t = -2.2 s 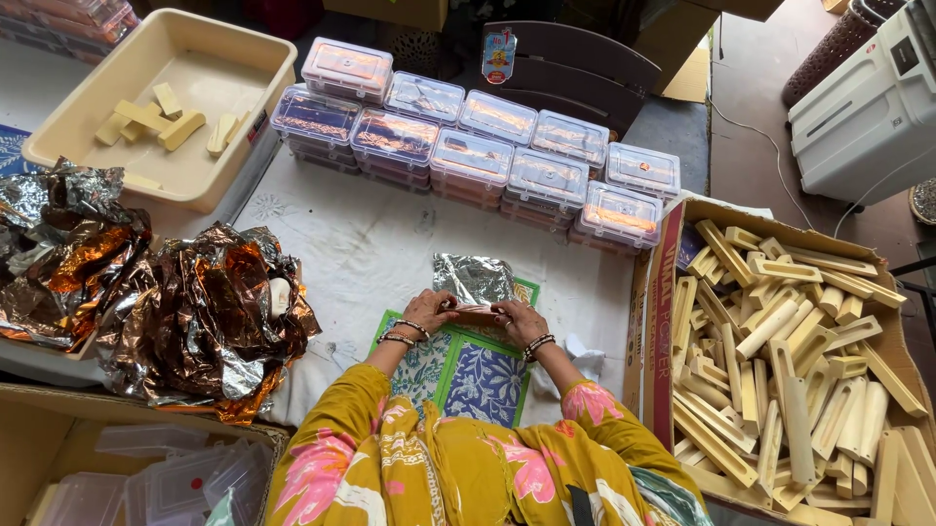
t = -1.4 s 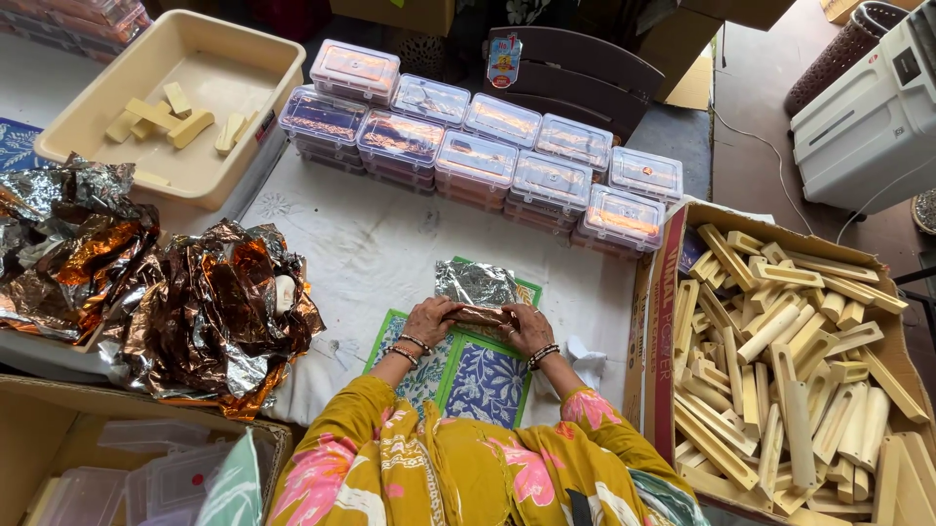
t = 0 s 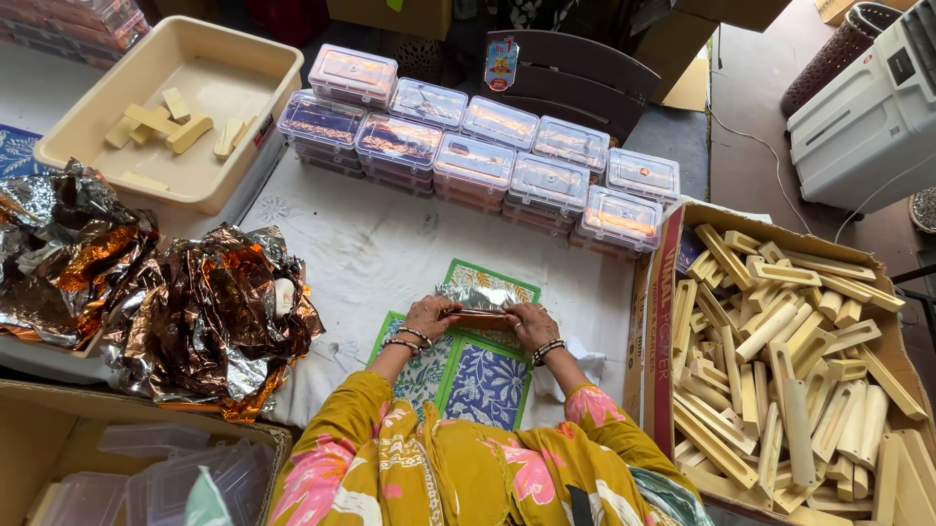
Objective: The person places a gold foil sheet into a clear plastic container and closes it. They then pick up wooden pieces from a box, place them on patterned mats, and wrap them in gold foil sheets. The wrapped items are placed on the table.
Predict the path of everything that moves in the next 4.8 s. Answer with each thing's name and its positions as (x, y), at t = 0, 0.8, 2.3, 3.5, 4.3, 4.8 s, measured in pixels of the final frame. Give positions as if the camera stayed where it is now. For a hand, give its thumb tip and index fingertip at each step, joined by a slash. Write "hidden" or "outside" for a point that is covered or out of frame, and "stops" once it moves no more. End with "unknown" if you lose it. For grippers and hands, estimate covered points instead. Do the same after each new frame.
copper-gold foil-wrapped bundle: (478, 311) (479, 312) (482, 323) (491, 290) (477, 298) (495, 345)
left hand: (457, 318)/(461, 307) (452, 325)/(459, 303) (460, 321)/(461, 309) (480, 301)/(486, 286) (488, 308)/(478, 300) (468, 330)/(467, 321)
right hand: (508, 319)/(508, 308) (502, 323)/(513, 305) (510, 325)/(507, 317) (515, 305)/(498, 299) (494, 334)/(503, 302) (526, 361)/(518, 336)

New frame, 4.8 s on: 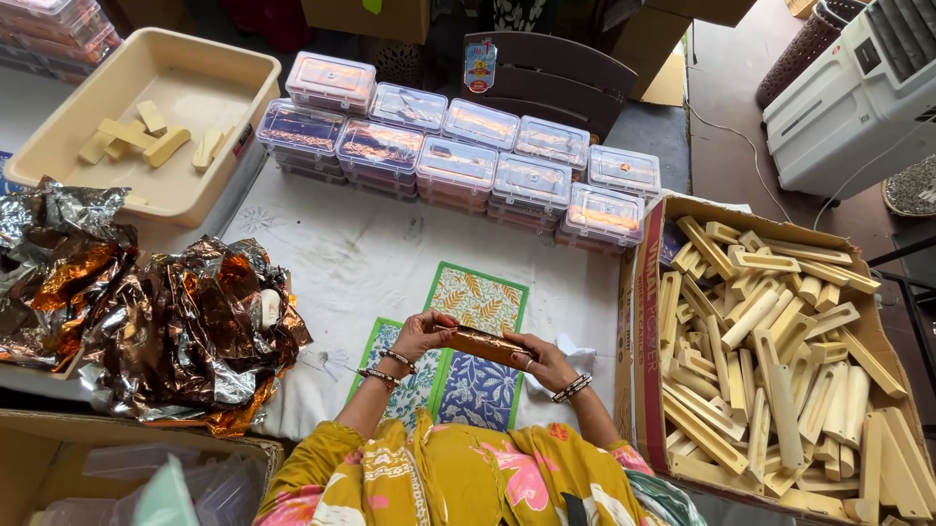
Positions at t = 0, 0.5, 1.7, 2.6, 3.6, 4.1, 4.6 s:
copper-gold foil-wrapped bundle: (481, 345) (581, 283) (594, 293) stops
left hand: (452, 331)/(452, 322) (428, 350)/(431, 342) (429, 353)/(433, 342) (423, 354)/(430, 342) (410, 347)/(414, 343) (414, 347)/(417, 343) (420, 351)/(422, 347)
right hand: (512, 359)/(503, 334) (585, 309)/(590, 299) (577, 346)/(605, 329) (537, 381)/(548, 360) (617, 392)/(646, 391) (640, 378)/(656, 369) (674, 275)/(703, 271)

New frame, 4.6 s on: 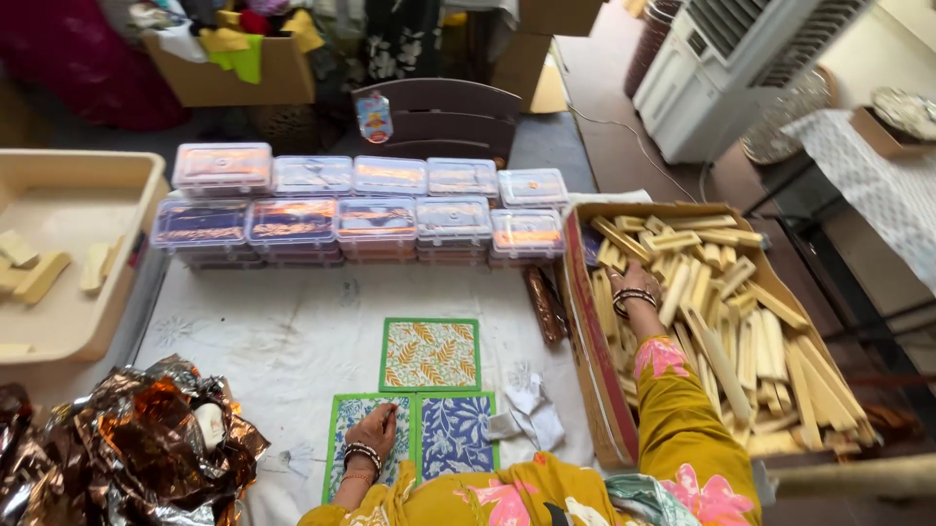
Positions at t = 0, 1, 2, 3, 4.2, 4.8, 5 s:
white wiping cloth: (526, 413) (526, 413) (526, 413) (512, 420) (459, 386) (463, 402) (495, 389)
grooved wooden piece: hidden (616, 259) (436, 373) (404, 397) (428, 417) (372, 417) (368, 407)
grooved wooden piece: hidden (620, 246) (434, 360) stops
left hand: (392, 414)/(393, 409) (393, 412)/(394, 407) (392, 419)/(394, 414) (398, 408)/(396, 384) (453, 407)/(452, 396) (413, 372)/(413, 366) (395, 369)/(391, 361)
right hand: (606, 269)/(628, 259) (638, 259)/(635, 261) (492, 380)/(501, 357) (524, 416)/(521, 405) (451, 380)/(454, 377) (462, 405)/(463, 393) (497, 393)/(501, 381)

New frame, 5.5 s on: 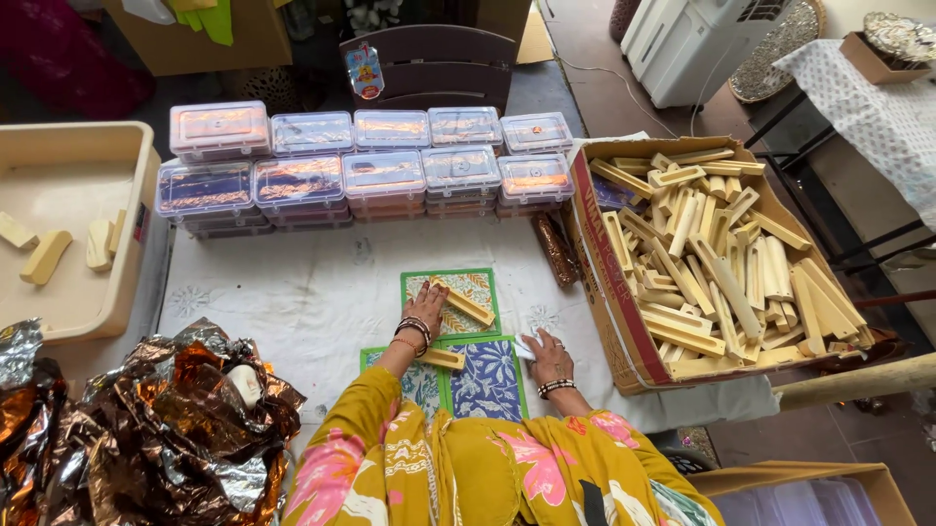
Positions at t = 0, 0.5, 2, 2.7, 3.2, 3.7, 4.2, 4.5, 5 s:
white wiping cloth: (524, 349) (527, 354) (510, 284) (513, 293) (498, 296) (510, 301) (481, 322) (520, 305) (507, 335)
grooved wooden piece: (464, 302) (463, 310) (501, 292) (469, 319) (487, 338) (493, 313) (465, 340) (447, 302) (430, 304)
left hand: (441, 316)/(448, 286) (441, 314)/(444, 301) (492, 330)/(490, 320) (457, 342)/(447, 331) (486, 351)/(480, 354) (496, 366)/(486, 327) (452, 351)/(449, 331) (439, 320)/(427, 318) (423, 353)/(415, 329)
right hand: (538, 359)/(524, 337) (527, 367)/(527, 339) (495, 295)/(491, 301) (512, 309)/(529, 308) (514, 307)/(518, 310) (486, 316)/(478, 329) (480, 346)/(481, 347) (520, 322)/(540, 318) (530, 357)/(520, 340)

